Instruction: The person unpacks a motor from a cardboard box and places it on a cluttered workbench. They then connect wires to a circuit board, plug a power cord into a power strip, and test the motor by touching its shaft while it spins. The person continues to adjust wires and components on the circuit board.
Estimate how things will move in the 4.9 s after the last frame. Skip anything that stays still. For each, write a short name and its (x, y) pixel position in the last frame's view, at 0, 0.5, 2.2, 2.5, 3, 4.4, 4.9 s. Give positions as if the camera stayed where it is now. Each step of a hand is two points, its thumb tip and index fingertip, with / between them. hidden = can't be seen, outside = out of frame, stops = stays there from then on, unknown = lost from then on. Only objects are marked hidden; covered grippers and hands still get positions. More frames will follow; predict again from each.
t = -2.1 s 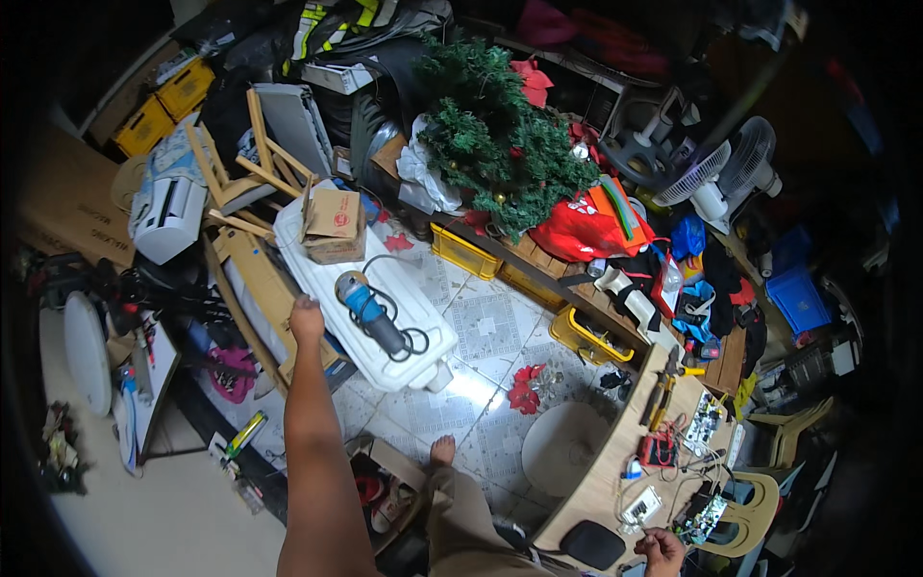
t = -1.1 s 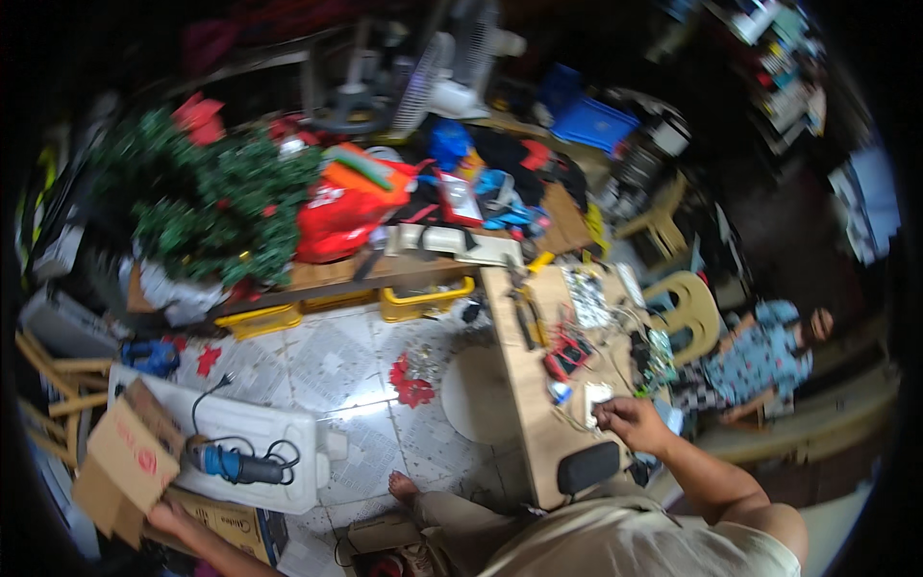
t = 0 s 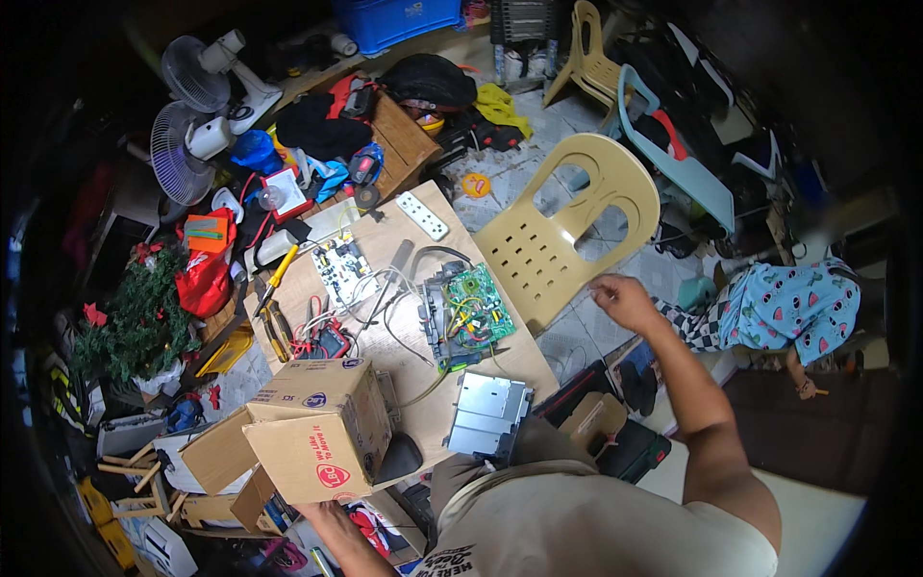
brown cardboard box with red logo: (320, 430) (332, 505) (371, 463) (374, 453) (386, 466) (382, 458) (374, 460)
beige plastic chair: (565, 234) (564, 233) (504, 380) (504, 380) hidden hidden hidden
white round motor with cable: hidden hidden hidden hidden hidden (378, 457) (367, 494)
left hand: (284, 465)/(282, 450) (322, 547)/(313, 534) (369, 486)/(368, 475) (379, 456)/(341, 454) (430, 484)/(412, 496) (403, 463)/(379, 473) (389, 485)/(330, 513)
right hand: (594, 295)/(592, 288) (613, 278)/(607, 263) (364, 445)/(363, 428) (377, 425)/(372, 421) (405, 442)/(399, 453) (361, 432)/(355, 435) (359, 431)/(354, 441)

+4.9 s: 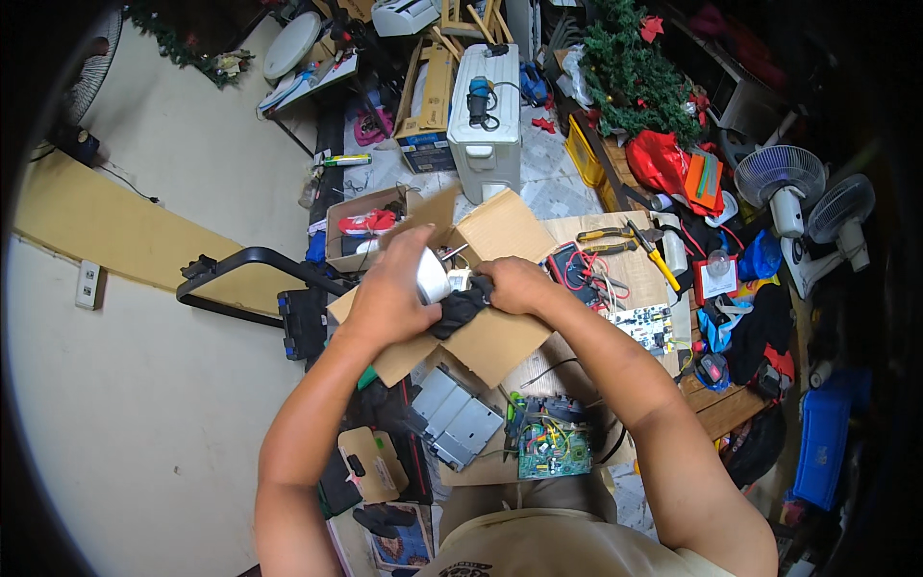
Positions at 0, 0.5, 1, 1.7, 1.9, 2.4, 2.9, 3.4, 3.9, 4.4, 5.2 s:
white round motor with cable: (428, 277) (403, 296) (380, 340) (551, 374) (546, 353) stops
green circuit board in black housing: (552, 439) (552, 439) (552, 439) (552, 439) (552, 439) (552, 439) (552, 420) (552, 425) (548, 419) (549, 425) (556, 427)
left hand: (431, 307)/(425, 234) (413, 331)/(380, 265) (423, 419)/(334, 325) (553, 389)/(530, 350) (547, 352)/(525, 316) (528, 415)/(516, 396) (518, 458)/(518, 464) (520, 464)/(518, 472) (523, 456)/(520, 439) (525, 469)/(525, 447) (524, 467)/(530, 448)
right hand: (491, 292)/(481, 278) (508, 262)/(495, 247) (586, 395)/(593, 367) (677, 454)/(675, 427) (634, 467)/(626, 448) (663, 408)/(661, 394) (651, 420)/(655, 413) (620, 415)/(621, 411) (611, 417)/(611, 412) (583, 419)/(581, 407) (591, 411)/(597, 403)

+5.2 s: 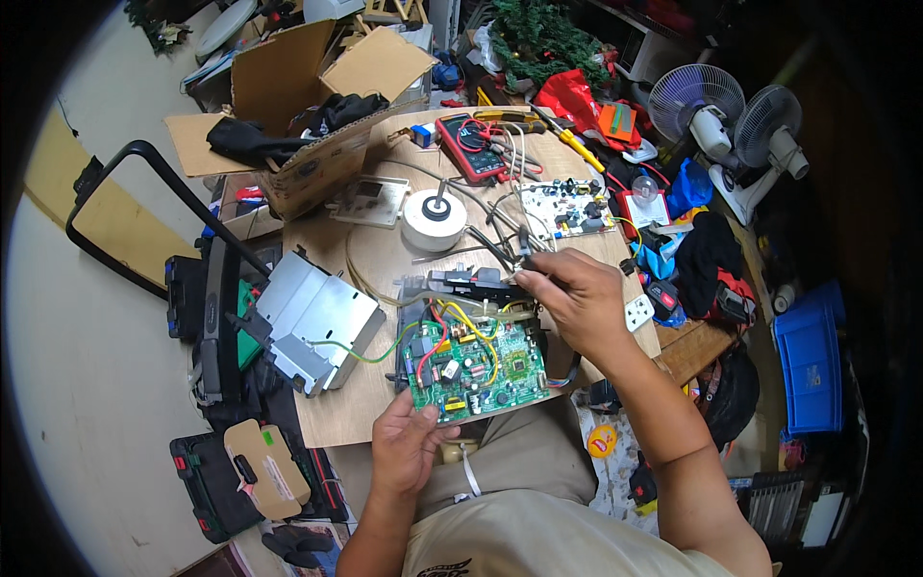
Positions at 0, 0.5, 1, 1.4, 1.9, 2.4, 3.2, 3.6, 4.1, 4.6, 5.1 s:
green circuit board in black housing: (473, 353) (487, 361) (495, 357) (488, 353) (481, 355) (480, 354) (472, 351) (452, 359) stops
left hand: (430, 409)/(436, 382) (447, 412)/(451, 388) (452, 408)/(457, 381) (448, 405)/(454, 382) (444, 405)/(448, 381) (439, 403)/(444, 377) (429, 398)/(436, 377) (399, 395)/(394, 415) (402, 398)/(399, 422) (385, 410)/(373, 421) (399, 436)/(382, 434)
right hand: (519, 281)/(526, 273) (495, 295)/(501, 286) (491, 292)/(499, 297) (481, 293)/(493, 301) (484, 287)/(488, 301) (489, 307)/(478, 289) (487, 302)/(466, 291) (544, 275)/(533, 265) (438, 190)/(438, 185) (422, 198)/(455, 188) (471, 220)/(462, 205)

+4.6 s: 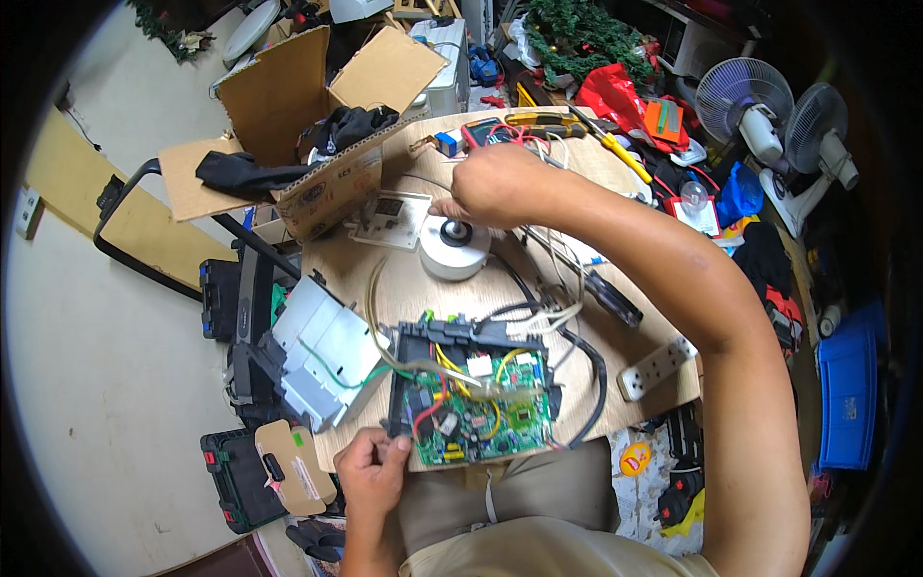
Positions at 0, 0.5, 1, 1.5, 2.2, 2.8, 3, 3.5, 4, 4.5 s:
green circuit board in black housing: (473, 400) (475, 399) (475, 399) (475, 399) (480, 421) (475, 428) (500, 424) stops
white power cord: (560, 260) (560, 260) (560, 260) (560, 260) (560, 260) (560, 260) (560, 260) (560, 260) (536, 189) (663, 303)
left hand: (403, 439)/(391, 448) (415, 465)/(397, 463) (408, 456)/(392, 455) (377, 430)/(375, 434) (414, 442)/(411, 419) (393, 449)/(389, 426) (370, 459)/(366, 438) (347, 479)/(349, 473) (422, 389)/(416, 364) (532, 149)/(509, 138)
right hand: (444, 219)/(482, 206) (498, 246)/(487, 228) (434, 209)/(496, 212) (743, 277)/(741, 306) (528, 348)/(526, 322) (562, 341)/(551, 316) (653, 263)/(644, 251) (604, 228)/(595, 218) (556, 125)/(549, 115) (748, 250)/(742, 235)

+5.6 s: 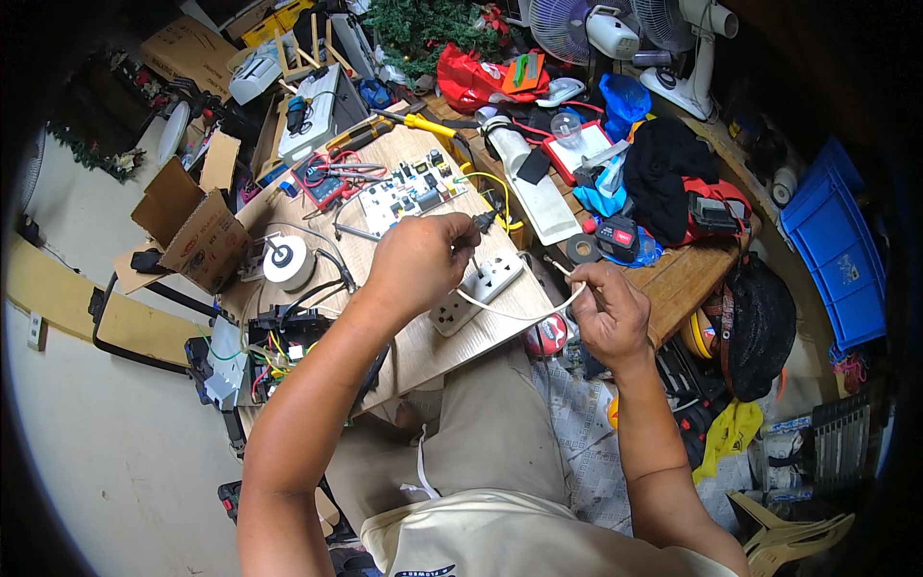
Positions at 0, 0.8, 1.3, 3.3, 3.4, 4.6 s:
green circuit board in black housing: (281, 358) (281, 358) (281, 358) (281, 358) (281, 358) (301, 386)
white power cord: (519, 316) (491, 289) (484, 293) (444, 253) (445, 251) (364, 245)
white power strip: (477, 293) (477, 293) (479, 295) (455, 281) stops
left hand: (466, 251)/(467, 243) (463, 256)/(470, 247) (472, 252)/(473, 245) (279, 461)/(270, 451) (267, 444)/(258, 433) (256, 344)/(248, 333)
right hand: (580, 286)/(577, 276) (530, 258)/(525, 244) (513, 256)/(504, 244) (533, 243)/(529, 231) (534, 243)/(531, 229) (344, 348)/(344, 340)

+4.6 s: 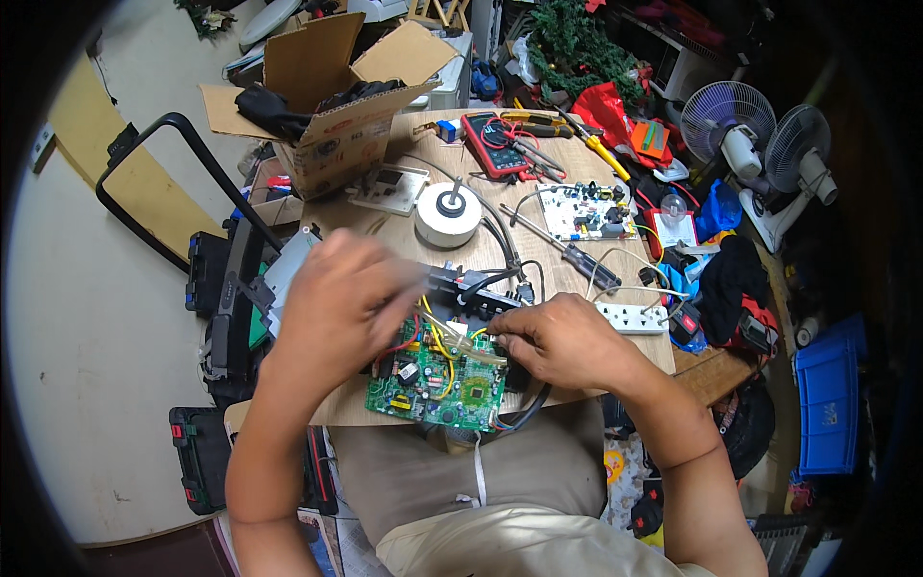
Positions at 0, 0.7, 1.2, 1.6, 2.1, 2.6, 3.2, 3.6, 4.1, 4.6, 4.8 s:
left hand: (410, 299)/(408, 281) (457, 300)/(458, 280) (458, 301)/(459, 280) (385, 247)/(380, 235) (196, 227)/(202, 219) (261, 227)/(261, 244) (71, 494)/(49, 438) unknown
right hand: (509, 343)/(500, 331) (501, 338)/(506, 337) (503, 338)/(504, 334) (524, 242)/(525, 239) (515, 217)/(514, 209) (506, 221)/(509, 216) (507, 219)/(511, 216) (501, 227)/(506, 222) (504, 228)/(507, 222) (504, 232)/(496, 223) (492, 233)/(475, 218)

